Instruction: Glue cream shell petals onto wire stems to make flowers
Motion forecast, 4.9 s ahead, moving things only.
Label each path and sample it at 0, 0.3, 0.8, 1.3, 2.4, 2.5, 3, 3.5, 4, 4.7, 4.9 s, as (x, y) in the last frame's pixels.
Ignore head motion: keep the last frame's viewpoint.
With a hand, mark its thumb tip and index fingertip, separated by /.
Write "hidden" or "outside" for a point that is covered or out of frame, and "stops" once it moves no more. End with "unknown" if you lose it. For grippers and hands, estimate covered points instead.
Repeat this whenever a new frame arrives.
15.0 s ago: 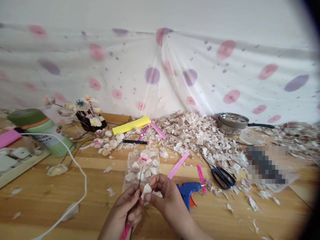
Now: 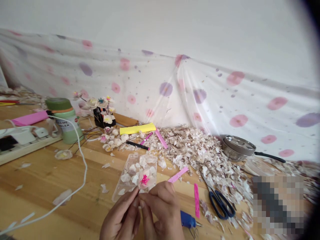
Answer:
wire flower stem with pink center: (142, 186) (137, 180) (141, 184) (145, 186) (143, 188) (144, 188) (144, 187) (144, 186) (128, 138) (140, 155) (124, 145)
cream shell petal piece: hidden (140, 200) (140, 176) (145, 179) (144, 182) (145, 182) (144, 180) (144, 179) (129, 124) (142, 155) (126, 143)
small pink paper strip: hidden (124, 239) hidden hidden (126, 237) (127, 236) (123, 210) (119, 185) (116, 162) (128, 178) (130, 182)
left hand: (139, 203)/(140, 190) (136, 193)/(136, 181) (134, 204)/(140, 190) (140, 208)/(146, 193) (147, 196)/(150, 199) (147, 195)/(149, 196) (149, 192)/(148, 193) (147, 191)/(145, 205) (134, 134)/(134, 135) (137, 154)/(141, 152) (126, 149)/(124, 145)
right hand: (145, 200)/(138, 207) (147, 202)/(140, 206) (151, 187)/(148, 192) (151, 187)/(149, 194) (149, 188)/(145, 200) (149, 188)/(145, 202) (151, 187)/(148, 203) (155, 188)/(150, 199) (168, 179)/(164, 186) (181, 166)/(179, 179) (192, 163)/(192, 179)

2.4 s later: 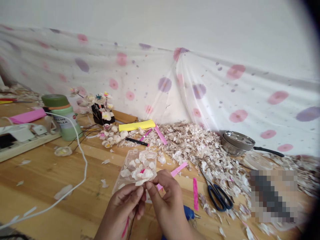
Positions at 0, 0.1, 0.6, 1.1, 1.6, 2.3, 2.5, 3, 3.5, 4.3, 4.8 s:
wire flower stem with pink center: (142, 182) (142, 182) (143, 181) (142, 180) (125, 132) (138, 150) (122, 140) (151, 158) stops
cream shell petal piece: (143, 176) (143, 176) (142, 174) (142, 173) (126, 119) (140, 150) (124, 138) (155, 151) (152, 155) (151, 154) (150, 155)
small pink paper strip: (125, 228) (126, 227) (121, 202) (117, 179) (113, 156) (126, 172) (129, 176) (136, 184) (138, 185) stops
left hand: (146, 189)/(148, 192) (145, 188)/(148, 190) (147, 185)/(147, 186) (146, 184)/(144, 198) (131, 128)/(132, 129) (135, 149)/(139, 147) (125, 144)/(122, 140) (154, 161)/(150, 159) (154, 164)/(151, 163) (150, 160)/(149, 160) (153, 161)/(151, 161)
right hand: (148, 182)/(144, 193) (148, 181)/(144, 195) (149, 181)/(146, 196) (153, 182)/(149, 192) (167, 172)/(162, 180) (178, 160)/(177, 172) (190, 156)/(190, 172) (170, 156)/(180, 174) (160, 157)/(156, 161) (160, 157)/(155, 160) (156, 158)/(155, 159)

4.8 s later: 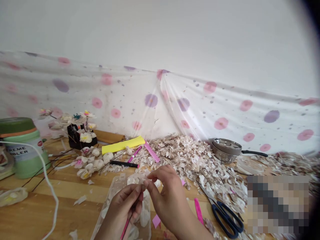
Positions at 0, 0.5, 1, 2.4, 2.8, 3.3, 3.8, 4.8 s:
cream shell petal piece: (139, 179) (140, 179) (142, 180) (141, 177) (138, 171) (138, 172) (143, 174) (145, 176)
left hand: (144, 186)/(141, 187) (145, 189)/(142, 193) (147, 189)/(144, 201) (143, 189)/(142, 193) (139, 186)/(136, 184) (138, 189)/(136, 187) (138, 191)/(134, 192) (139, 193)/(135, 195)
right hand: (148, 182)/(146, 183) (149, 181)/(147, 187) (147, 183)/(144, 193) (148, 184)/(148, 190) (147, 183)/(146, 191) (140, 190)/(131, 204) (141, 188)/(135, 203) (135, 188)/(141, 202)

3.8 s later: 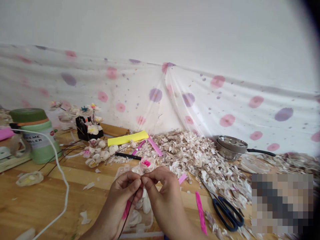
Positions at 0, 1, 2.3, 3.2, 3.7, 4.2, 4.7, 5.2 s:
wire flower stem with pink center: (143, 173) (145, 175) (142, 184) (156, 175) (155, 183) (152, 171) (139, 164) (137, 163)
cream shell petal piece: (146, 165) (148, 167) (140, 171) (157, 157) (155, 171) (153, 160) (138, 148) (139, 143)
small pink paper strip: (126, 210) (127, 212) (119, 204) hidden hidden hidden hidden (121, 203)
left hand: (142, 180)/(138, 181) (143, 182)/(139, 183) (132, 171)/(136, 174) (159, 196)/(160, 209) (156, 201)/(159, 210) (152, 198)/(153, 209) (140, 178)/(141, 183) (139, 177)/(137, 182)
right hand: (145, 178)/(139, 190) (140, 176)/(145, 189) (138, 181)/(136, 192) (153, 167)/(156, 173) (159, 173)/(159, 195) (153, 175)/(152, 187) (164, 160)/(168, 173) (174, 155)/(171, 155)

